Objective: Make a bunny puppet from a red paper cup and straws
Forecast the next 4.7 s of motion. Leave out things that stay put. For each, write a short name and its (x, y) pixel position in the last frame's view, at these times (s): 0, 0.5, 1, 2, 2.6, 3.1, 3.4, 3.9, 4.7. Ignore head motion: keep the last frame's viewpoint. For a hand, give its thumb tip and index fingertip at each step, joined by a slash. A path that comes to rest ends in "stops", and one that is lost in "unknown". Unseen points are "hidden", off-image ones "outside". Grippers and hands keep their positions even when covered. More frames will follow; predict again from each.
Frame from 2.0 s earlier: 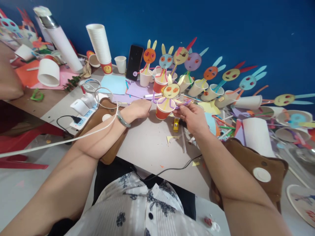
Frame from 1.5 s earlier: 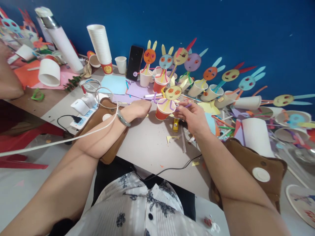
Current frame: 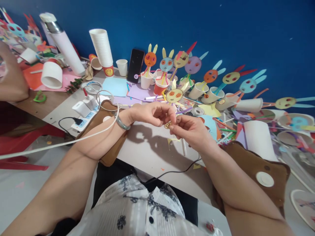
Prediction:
small yellow paper circle: (167, 125) (176, 123) (177, 134) (178, 126) (182, 125) (182, 139) (184, 134) (168, 140) (168, 138)
yellow glue stick: (177, 127) (177, 127) (177, 127) hidden (205, 127) (198, 130) (198, 127) (192, 127) (188, 133)
left hand: (166, 132)/(170, 124) (182, 129)/(171, 125) (179, 135)/(173, 136) (178, 126)/(175, 128) (183, 126)/(179, 129) (186, 141)/(180, 145) (185, 137)/(181, 138) (161, 141)/(160, 143) (164, 136)/(161, 139)
right hand: (164, 126)/(171, 128) (171, 124)/(179, 128) (236, 95)/(237, 103) (178, 129)/(174, 131) (206, 124)/(206, 126) (183, 139)/(196, 129) (184, 135)/(196, 126) (183, 134)/(189, 124) (184, 134)/(184, 128)

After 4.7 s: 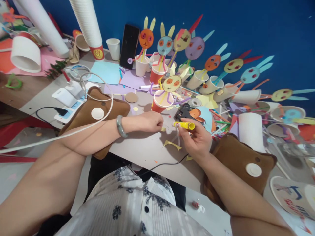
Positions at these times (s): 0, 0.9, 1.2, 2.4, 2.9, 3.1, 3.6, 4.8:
yellow glue stick: (184, 125) (176, 125) (173, 125) (168, 126) (173, 123) (176, 122) (167, 127) (174, 122)
left hand: (158, 128)/(156, 131) (154, 133)/(154, 137) (154, 133)/(154, 136) (151, 134)/(152, 136) (152, 133)/(152, 137) (153, 133)/(154, 135) (152, 133)/(152, 136) (151, 133)/(155, 135)
right hand: (179, 126)/(180, 119) (172, 126)/(172, 123) (169, 127)/(169, 124) (165, 127)/(165, 128) (169, 124)/(169, 123) (173, 122)/(173, 121) (165, 129)/(164, 127) (172, 122)/(173, 122)

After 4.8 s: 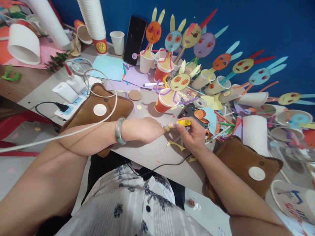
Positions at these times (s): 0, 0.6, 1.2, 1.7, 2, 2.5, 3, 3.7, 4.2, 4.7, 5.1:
yellow glue stick: (181, 123) (189, 121) (185, 123) (186, 121) (185, 121) (192, 121) (192, 124) (188, 128) (185, 127) (186, 122) (187, 118)
left hand: (155, 133)/(159, 135) (154, 133)/(159, 135) (155, 133)/(161, 134) (155, 133)/(160, 133) (155, 133)/(161, 133) (156, 133)/(163, 132) (161, 131)/(159, 134) (184, 134)/(170, 133) (179, 134)/(168, 132) (184, 130)/(173, 122) (164, 146)/(164, 141)
right hand: (177, 122)/(177, 122) (190, 116)/(187, 116) (186, 120)/(187, 116) (195, 120)/(191, 118) (189, 121)/(190, 119) (198, 117)/(197, 118) (201, 116)/(196, 119) (191, 128)/(187, 123) (189, 125)/(184, 125) (185, 123)/(184, 120) (188, 115)/(187, 120)

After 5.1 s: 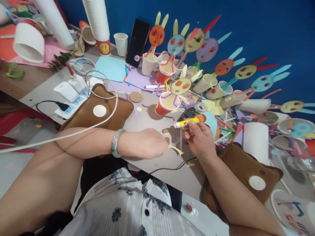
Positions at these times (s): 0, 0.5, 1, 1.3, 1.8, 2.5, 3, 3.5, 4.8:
yellow glue stick: (187, 122) (182, 125) (175, 127) (173, 128) (180, 125) (176, 130) (175, 128) (180, 128) (180, 129)
left hand: (162, 149)/(163, 144) (159, 156)/(165, 135) (160, 157)/(165, 136) (161, 159)/(160, 141) (161, 157)/(164, 139) (161, 156)/(163, 139) (161, 155)/(162, 139) (160, 154)/(163, 137) (159, 152)/(162, 139)
right hand: (188, 119)/(187, 123) (179, 124)/(179, 124) (172, 126)/(173, 127) (169, 130)/(170, 129) (175, 126)/(175, 123) (172, 130)/(172, 127) (172, 130)/(172, 127) (174, 129)/(175, 126) (174, 130)/(175, 127)

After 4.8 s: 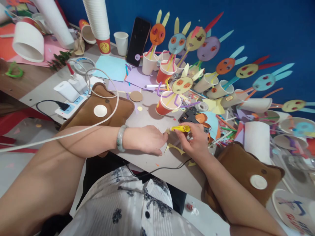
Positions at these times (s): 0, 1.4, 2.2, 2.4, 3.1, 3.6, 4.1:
yellow glue stick: (181, 128) (178, 134) (173, 137) (176, 134) (182, 134) (178, 131) (179, 132)
left hand: (160, 152)/(163, 138) (163, 133)/(167, 132) stops
right hand: (175, 129)/(176, 127) (174, 135)/(174, 133) (171, 136)/(171, 134) (172, 135)/(172, 133) (178, 133)/(177, 132) (173, 133)/(172, 131) (174, 132)/(174, 131)

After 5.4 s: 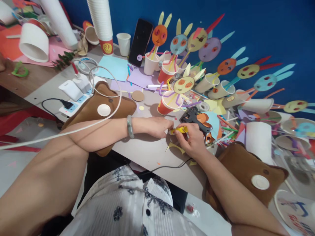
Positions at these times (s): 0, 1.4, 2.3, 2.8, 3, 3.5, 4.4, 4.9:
yellow glue stick: (181, 130) (202, 126) (195, 123) (183, 124) (184, 127) (172, 139) (169, 140) (172, 140)
left hand: (163, 134)/(169, 131) (168, 129)/(169, 127) (170, 127)/(168, 128) (169, 129)/(167, 128) (169, 129)/(168, 128) (170, 128)/(169, 128) (172, 127)/(169, 128) (171, 125)/(169, 127)
right hand: (175, 131)/(176, 131) (202, 130)/(198, 122) (190, 125)/(194, 121) (181, 126)/(183, 124) (180, 128)/(185, 126) (171, 140)/(173, 139) (168, 142)/(170, 140) (178, 130)/(176, 130)

